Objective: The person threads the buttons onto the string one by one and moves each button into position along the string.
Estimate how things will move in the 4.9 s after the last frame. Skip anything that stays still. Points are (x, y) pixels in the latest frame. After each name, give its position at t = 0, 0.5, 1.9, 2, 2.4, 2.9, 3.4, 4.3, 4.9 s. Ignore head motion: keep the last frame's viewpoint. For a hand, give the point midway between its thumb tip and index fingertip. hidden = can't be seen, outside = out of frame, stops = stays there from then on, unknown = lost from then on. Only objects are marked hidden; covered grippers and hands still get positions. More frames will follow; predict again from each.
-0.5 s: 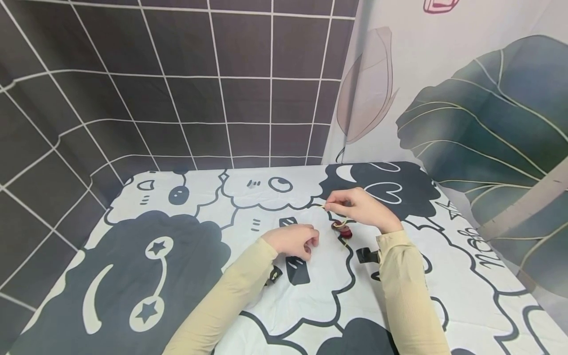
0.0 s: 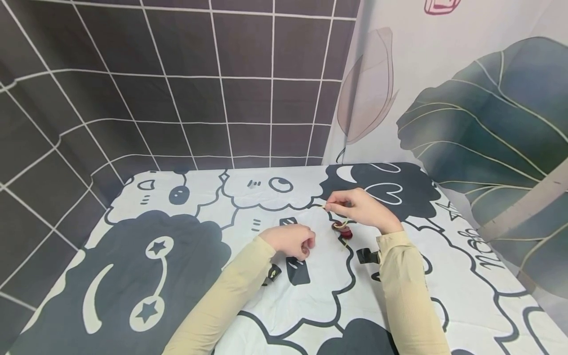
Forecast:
small brownish-pink button: (308, 241) (306, 237) (307, 213) (307, 213) (307, 213) (307, 213) (307, 214) (308, 215) hidden
left hand: (311, 254) (312, 248) (308, 216) stops
right hand: (332, 211) (331, 211) (318, 218) (318, 217) (318, 218) (319, 218) (320, 218) (317, 219) (313, 216)

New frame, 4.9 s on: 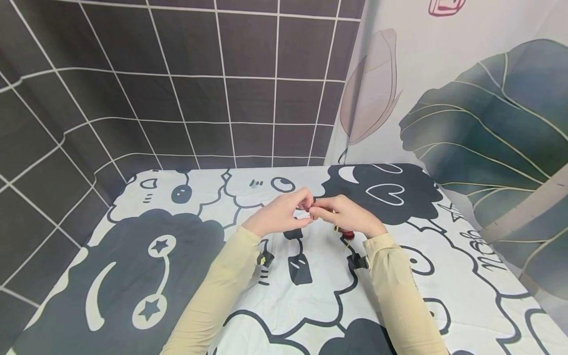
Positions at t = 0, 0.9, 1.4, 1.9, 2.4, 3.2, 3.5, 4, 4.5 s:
yellow string: (336, 228) (337, 228) (336, 228) (335, 223) (313, 207) stops
small brownish-pink button: hidden hidden hidden (314, 209) (317, 208) (322, 211) (325, 213) (330, 215) (333, 218)
left hand: (314, 215) (314, 217) (313, 215) (308, 211) (303, 208) (297, 204) (294, 204) (289, 203) (286, 203)
right hand: (316, 216) (318, 215) (320, 215) (323, 210) (325, 208) (329, 214) (333, 216) (337, 217) (339, 220)

